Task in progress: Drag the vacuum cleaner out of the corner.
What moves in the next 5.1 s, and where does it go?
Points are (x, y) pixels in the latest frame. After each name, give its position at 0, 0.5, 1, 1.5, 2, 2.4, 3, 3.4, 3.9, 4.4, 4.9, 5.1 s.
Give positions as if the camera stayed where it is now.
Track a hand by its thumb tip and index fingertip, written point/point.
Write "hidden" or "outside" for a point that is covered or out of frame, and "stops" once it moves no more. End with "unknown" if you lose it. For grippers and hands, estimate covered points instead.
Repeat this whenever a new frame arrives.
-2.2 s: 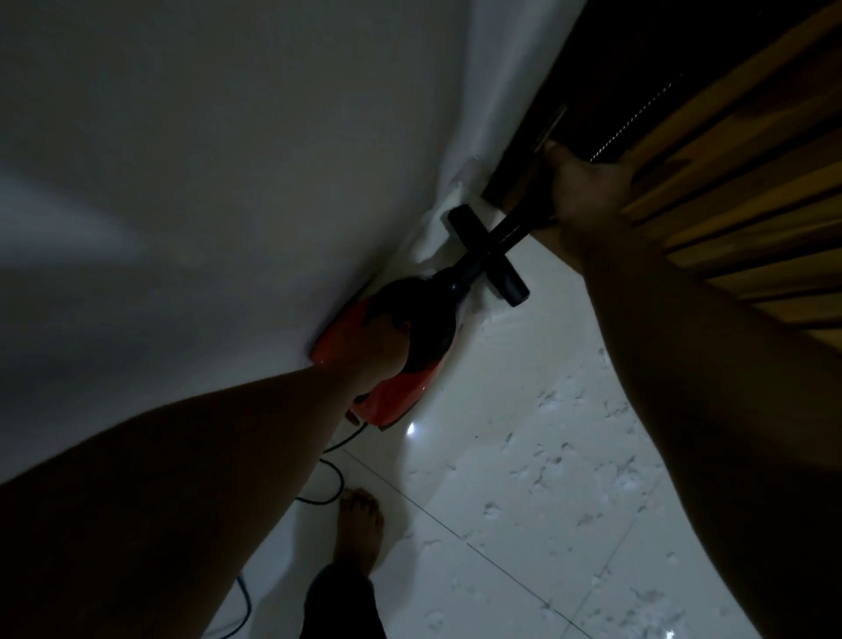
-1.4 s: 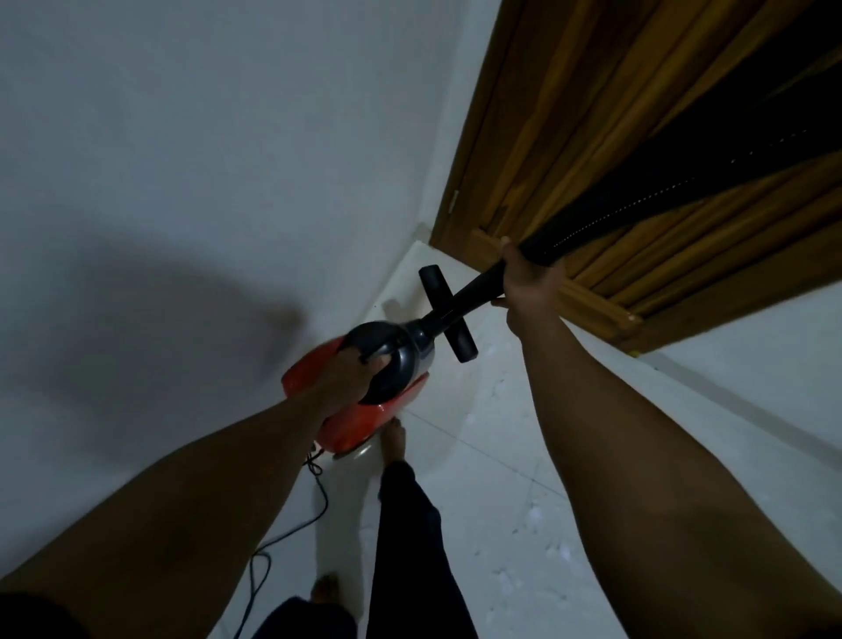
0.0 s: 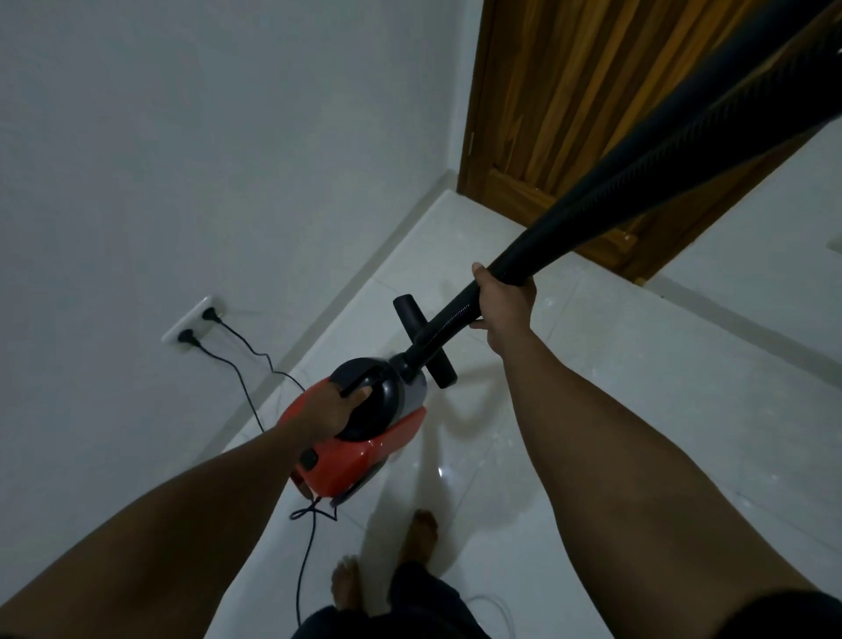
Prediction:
red and black canister vacuum cleaner: (355, 424) (320, 469) (259, 513) (154, 610) outside outside (252, 625) (298, 577) (339, 519) (344, 519) stops
black vacuum wand with hose and brush head: (507, 269) (485, 307) (421, 359) (305, 496) (277, 556) (311, 558) (380, 468) (384, 430) (387, 415) (396, 432) stops
left hand: (373, 383)/(362, 384) (341, 435)/(337, 428) (273, 487)/(277, 481) (156, 591)/(169, 578) outside/(162, 629) outside (269, 601)/(272, 599) (315, 555)/(318, 567) (353, 507)/(353, 519) (356, 512)/(357, 517) (332, 565)/(339, 520) (329, 563)/(338, 518)
right hand: (472, 268)/(506, 269) (448, 310)/(490, 308) (379, 362)/(417, 353) (259, 495)/(298, 484) (236, 551)/(269, 547) (269, 555)/(297, 549) (343, 476)/(365, 466) (359, 441)/(380, 432) (372, 423)/(389, 413) (382, 439)/(402, 425) (387, 438)/(406, 424) (388, 438)/(409, 423)

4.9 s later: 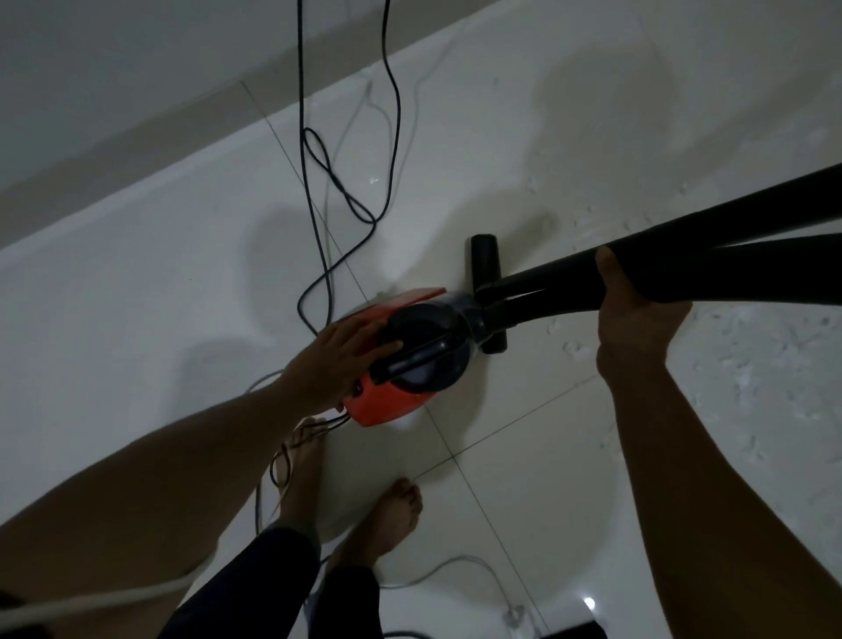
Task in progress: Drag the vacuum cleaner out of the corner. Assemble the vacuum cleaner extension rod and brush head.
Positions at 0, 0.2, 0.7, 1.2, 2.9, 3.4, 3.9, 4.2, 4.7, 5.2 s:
black vacuum wand with hose and brush head: (634, 257) (630, 260) (626, 253) (628, 255) outside hidden hidden hidden hidden hidden
left hand: (353, 402)/(391, 344) (348, 395)/(388, 339) (353, 385)/(407, 338) (354, 375)/(410, 336) outside unknown

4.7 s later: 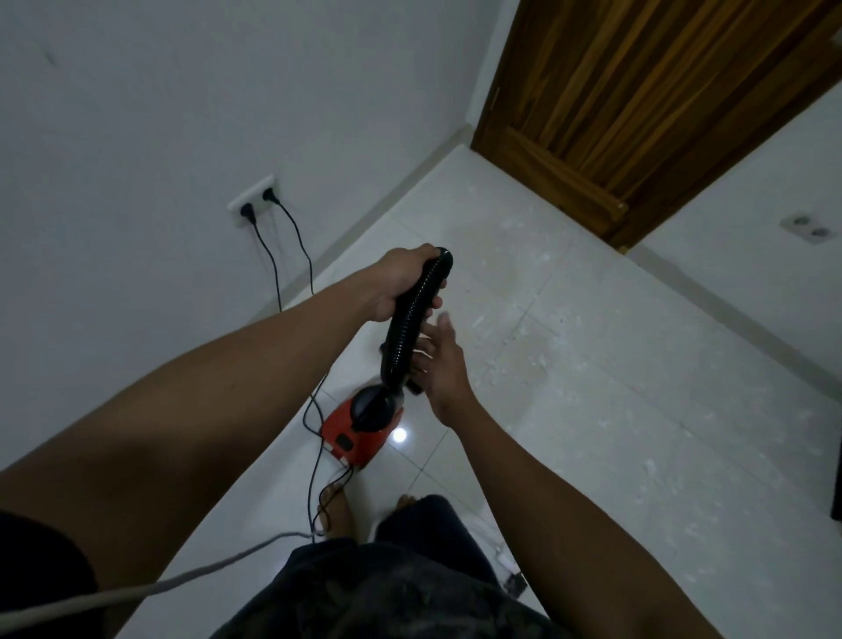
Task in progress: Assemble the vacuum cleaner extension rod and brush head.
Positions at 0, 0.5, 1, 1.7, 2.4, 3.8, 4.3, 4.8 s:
black vacuum wand with hose and brush head: (416, 310) (434, 328) (443, 344) (432, 331) (411, 329) (431, 329) (481, 293) (503, 247)
left hand: (438, 252)/(444, 281) (440, 290)/(445, 316) (437, 333)/(446, 370) (423, 360)/(416, 359) (393, 370)/(388, 352) (408, 369)/(405, 356) (478, 328)/(471, 318) (507, 272)/(496, 266)
right hand: (440, 310)/(408, 326) (439, 304)/(419, 304) (427, 337)/(410, 351) (419, 337)/(409, 352) (397, 341)/(399, 344) (420, 345)/(426, 339) (469, 314)/(466, 312) (490, 263)/(486, 266)

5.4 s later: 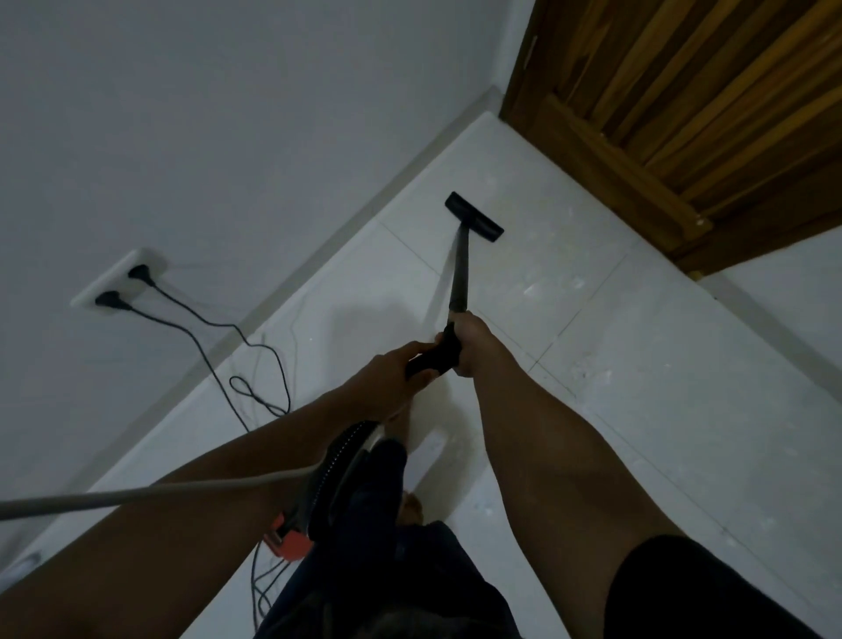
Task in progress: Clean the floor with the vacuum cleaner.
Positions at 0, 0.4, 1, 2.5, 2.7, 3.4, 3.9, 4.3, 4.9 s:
black vacuum wand with hose and brush head: (458, 307) (453, 214) (461, 156) (471, 430) (468, 497) outside outside outside outside
left hand: (433, 366)/(435, 341) (428, 260)/(430, 246) (439, 189)/(439, 181) (406, 549)/(419, 499) outside/(412, 587) outside outside outside outside
right hand: (449, 317)/(444, 323) (446, 233)/(442, 235) (453, 176)/(453, 179) (453, 442)/(480, 421) (448, 511)/(477, 486) outside outside outside outside

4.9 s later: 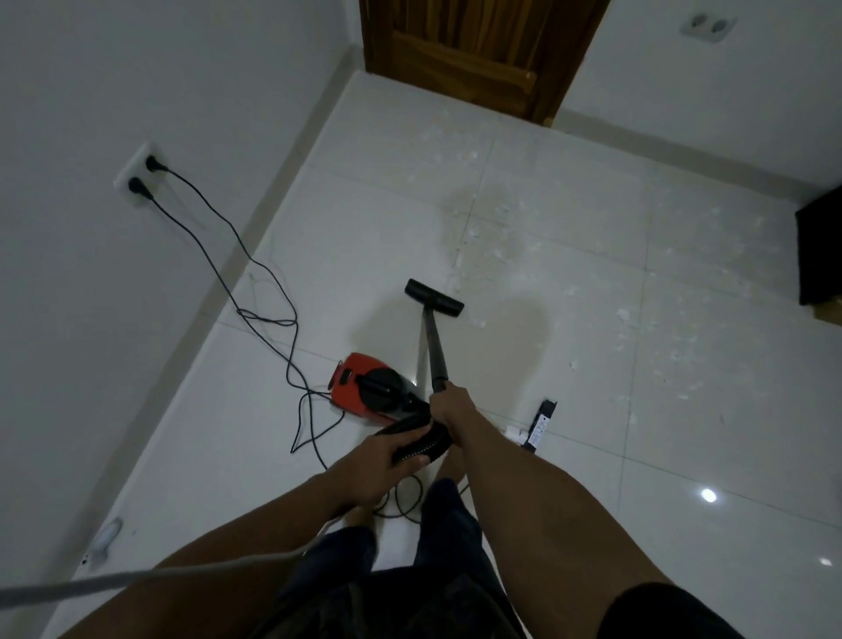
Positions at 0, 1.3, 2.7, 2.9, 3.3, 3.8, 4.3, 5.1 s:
black vacuum wand with hose and brush head: (439, 378) (478, 315) (446, 218) (454, 197) (454, 155) (445, 114) (421, 85) (424, 66)
left hand: (424, 456)/(430, 421) (490, 370)/(486, 372) (448, 256)/(449, 255) (460, 230)/(457, 231) (458, 179)/(453, 184) (445, 127)/(442, 133) (411, 98)/(410, 105) (412, 76)/(414, 80)
right hand: (433, 395)/(439, 392) (469, 349)/(478, 334) (445, 250)/(452, 235) (455, 230)/(461, 217) (455, 187)/(458, 173) (446, 143)/(450, 135) (420, 116)/(428, 107) (422, 93)/(431, 89)

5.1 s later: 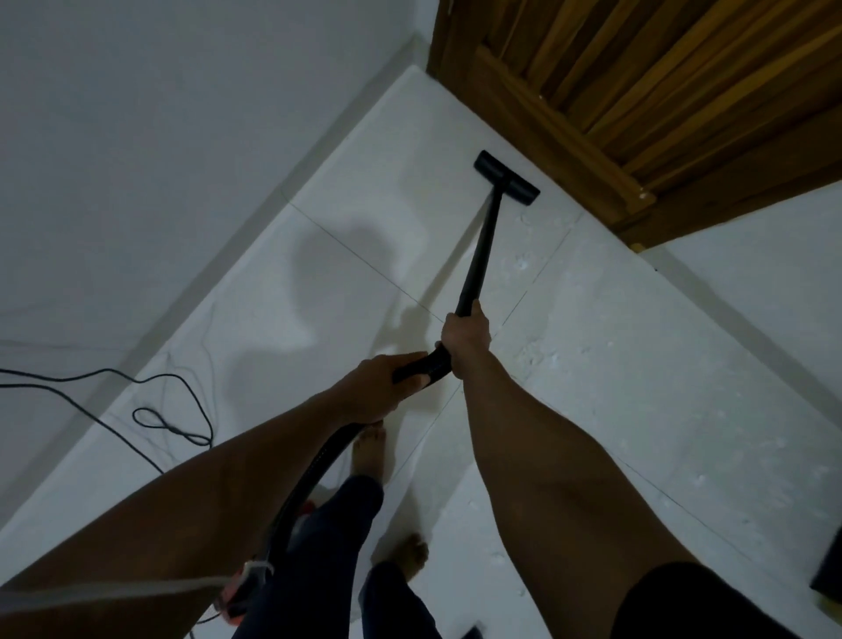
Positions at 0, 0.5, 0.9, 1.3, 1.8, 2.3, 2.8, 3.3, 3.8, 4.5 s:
black vacuum wand with hose and brush head: (470, 295) (498, 366) (530, 424) (541, 562) outside outside outside outside outside outside
left hand: (427, 369)/(434, 347) (454, 463)/(459, 428) (475, 540)/(477, 490) outside outside outside outside outside outside outside
right hand: (452, 319)/(474, 299) (475, 385)/(497, 366) (501, 438)/(526, 412) (507, 565)/(534, 530) outside outside outside outside outside outside

